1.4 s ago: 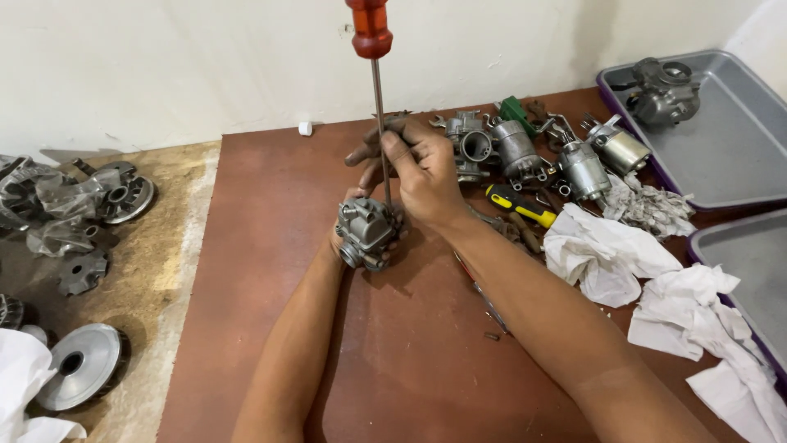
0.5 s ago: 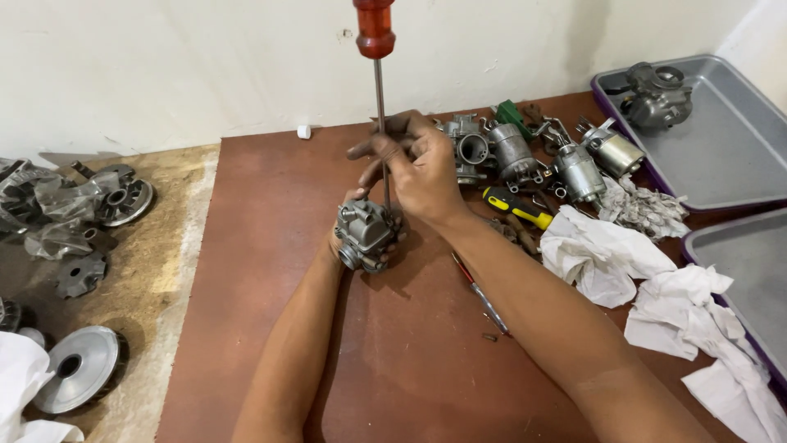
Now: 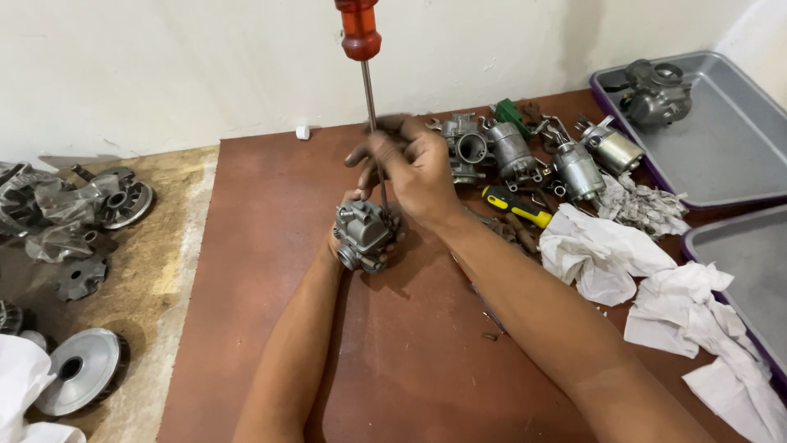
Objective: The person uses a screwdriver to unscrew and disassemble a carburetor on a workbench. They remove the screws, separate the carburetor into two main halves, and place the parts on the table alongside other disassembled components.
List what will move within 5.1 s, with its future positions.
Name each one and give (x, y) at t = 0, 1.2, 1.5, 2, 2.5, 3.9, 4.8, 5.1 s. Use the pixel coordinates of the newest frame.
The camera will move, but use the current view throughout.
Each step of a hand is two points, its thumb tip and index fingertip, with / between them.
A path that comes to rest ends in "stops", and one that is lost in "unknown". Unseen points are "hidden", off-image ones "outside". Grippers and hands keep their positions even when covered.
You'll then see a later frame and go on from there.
long screwdriver with red and black handle: (365, 69) (382, 70) (380, 64) (416, 49) (377, 165) (468, 265) (442, 239) hidden
right hand: (377, 132)/(370, 130) (377, 129)/(379, 126) (372, 132)/(370, 124) (407, 114)/(383, 106) (394, 221)/(400, 216) (486, 312)/(485, 313) (407, 234)/(419, 205) (352, 221)/(363, 193)

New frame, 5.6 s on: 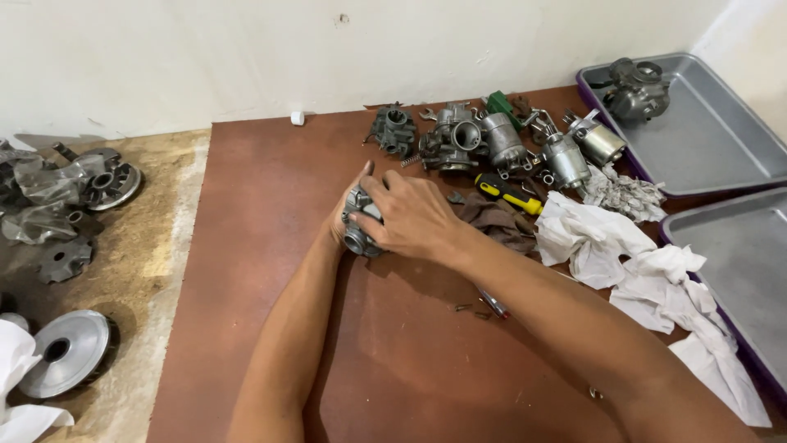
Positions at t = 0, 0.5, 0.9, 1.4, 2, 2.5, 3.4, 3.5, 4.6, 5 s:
carburetor body with orange floats: (362, 233) (369, 227) (376, 217) (376, 214) (371, 217) (372, 217) (380, 216) (382, 217) (373, 225) (373, 226)
gray metal carburetor float bowl: (364, 208) (372, 201) (404, 155) (456, 179) stops
left hand: (360, 155)/(395, 191) (361, 154)/(397, 193) (359, 155)/(395, 196) (359, 151)/(392, 191) (355, 155)/(396, 197) (355, 154)/(400, 200) (365, 161)/(398, 192) (367, 159)/(400, 191) (365, 162)/(403, 211) (366, 163)/(405, 214)
right hand: (353, 215)/(364, 181) (362, 210)/(373, 175) (389, 162)/(397, 139) (475, 139)/(452, 175) (477, 142)/(453, 183) (476, 146)/(455, 185) (476, 147)/(453, 181) (480, 143)/(457, 183) (485, 139)/(458, 182) (481, 145)/(457, 185)

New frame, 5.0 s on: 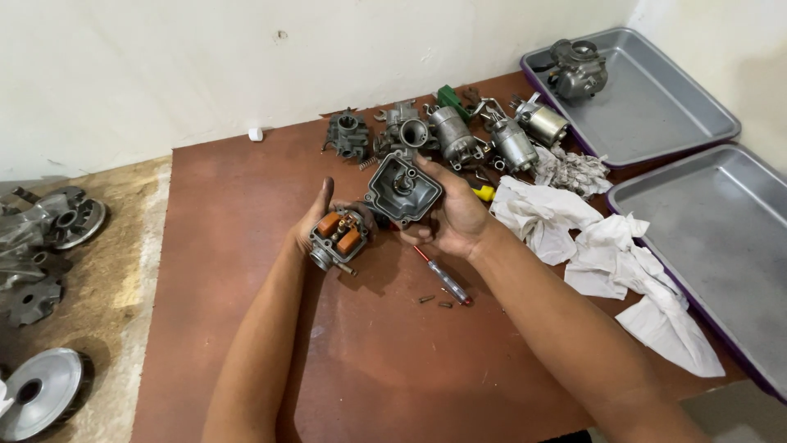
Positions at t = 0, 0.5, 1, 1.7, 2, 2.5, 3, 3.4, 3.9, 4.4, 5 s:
carburetor body with orange floats: (339, 239) (336, 238) (336, 239) (336, 242) (334, 240) (347, 246) (339, 254) (336, 255) (368, 261) stops
gray metal carburetor float bowl: (405, 190) (403, 191) (399, 196) (398, 193) (397, 192) (397, 190) (397, 190) (394, 186) stops
left hand: (326, 177)/(373, 222) (327, 178)/(372, 220) (330, 180)/(372, 220) (328, 177)/(372, 221) (322, 173)/(366, 214) (321, 175)/(363, 217) (349, 200)/(344, 231) (352, 197)/(336, 231) (305, 156)/(294, 172) (389, 211)/(383, 197) (394, 217)/(365, 208)
right hand: (421, 150)/(405, 191) (419, 149)/(404, 192) (415, 154)/(399, 194) (412, 152)/(401, 189) (412, 149)/(401, 188) (413, 150)/(390, 185) (415, 155)/(392, 187) (412, 147)/(391, 186) (409, 146)/(391, 185) (405, 154)/(390, 181) (403, 151)/(390, 181)

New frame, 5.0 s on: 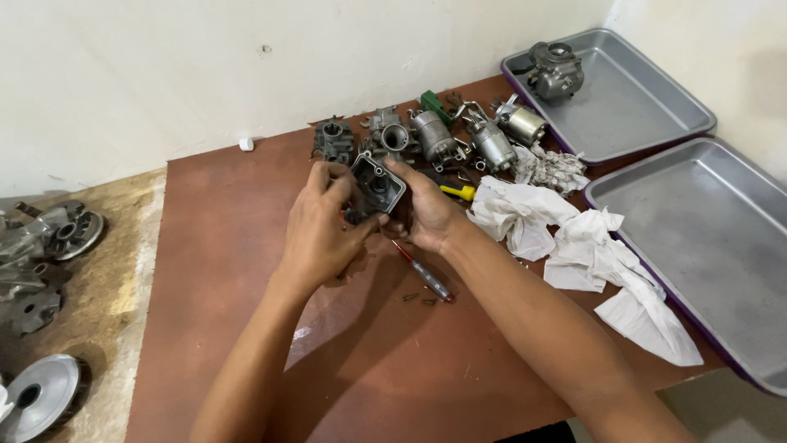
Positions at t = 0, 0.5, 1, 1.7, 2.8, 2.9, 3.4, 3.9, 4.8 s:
gray metal carburetor float bowl: (376, 186) (368, 194) (374, 180) (378, 177) (374, 192) (375, 198) (382, 185) (380, 189) (371, 206)
thin black rubber gasket: hidden (334, 187) (346, 195) hidden (367, 229) (369, 232) (360, 237) (233, 218) (273, 242)
left hand: (381, 220)/(353, 212) (340, 186)/(306, 219) (355, 221)/(316, 247) (350, 180)/(351, 174) (360, 194)/(350, 191) (360, 199)/(354, 196) (353, 196)/(353, 191) (215, 211)/(211, 214) (254, 250)/(247, 242)
right hand: (387, 155)/(376, 185) (381, 168)/(373, 183) (376, 159)/(366, 161) (380, 164)/(365, 158) (372, 178)/(361, 180) (369, 183)/(358, 183) (392, 156)/(373, 166) (394, 163)/(382, 187) (381, 175)/(378, 195)

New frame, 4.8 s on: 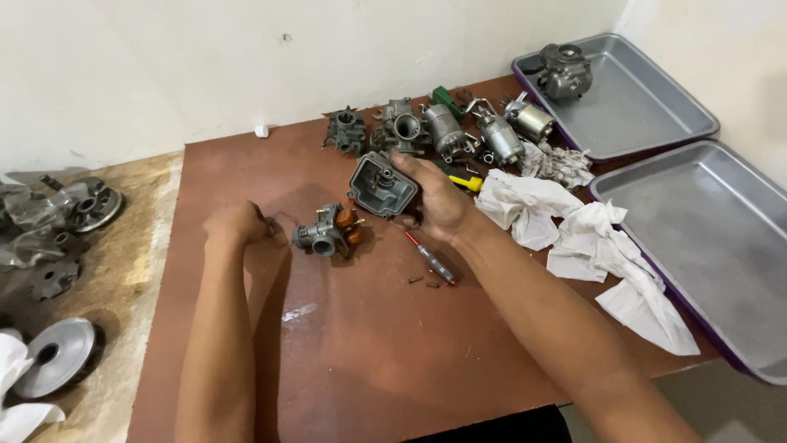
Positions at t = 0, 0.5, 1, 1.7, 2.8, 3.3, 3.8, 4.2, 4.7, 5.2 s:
gray metal carburetor float bowl: (384, 187) (403, 190) (415, 207) (409, 229) (401, 239) (398, 234) (400, 231) (396, 225) (368, 252) (369, 250)
thin black rubber gasket: (282, 225) (280, 241) (372, 303) stops
left hand: (264, 232)/(257, 225) (276, 241)/(271, 236) (353, 286)/(355, 278) (314, 217)/(307, 209) (292, 227)/(291, 200) (234, 216)/(260, 192) (281, 210)/(312, 185) (295, 209)/(314, 183) (273, 205)/(273, 191) (334, 254)/(308, 200)
right hand: (395, 156)/(391, 176) (413, 159)/(407, 180) (425, 176)/(419, 193) (414, 200)/(413, 217) (413, 206)/(401, 234) (410, 207)/(398, 235) (414, 202)/(398, 230) (399, 208)/(395, 210) (364, 267)/(365, 239) (359, 263)/(364, 226)

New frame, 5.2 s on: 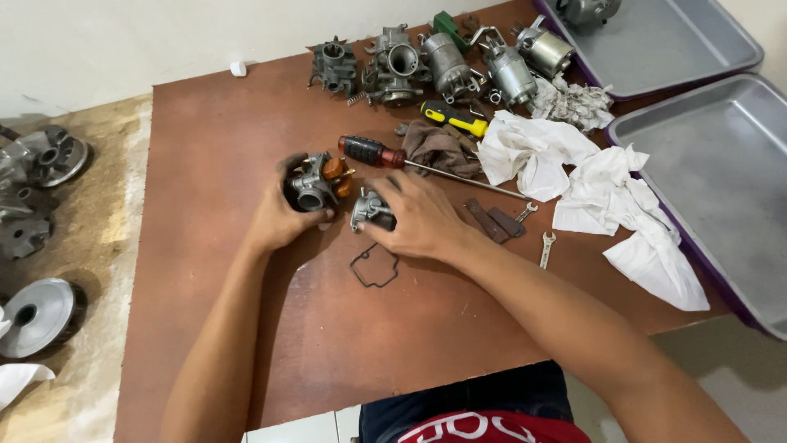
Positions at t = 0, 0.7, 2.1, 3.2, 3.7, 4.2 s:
small piece of sandpaper: (507, 223) (507, 223) hidden (492, 209) (339, 178) (335, 184)
left hand: (335, 214)/(305, 152) (315, 212)/(298, 170) (333, 227)/(315, 174) (333, 230)/(316, 175) (330, 222)/(313, 178) (342, 225)/(320, 179)
right hand: (362, 225)/(368, 183) (346, 225)/(349, 170) (434, 159)/(432, 131) (496, 228)/(503, 212) (344, 172)/(341, 173) (337, 189)/(335, 186)

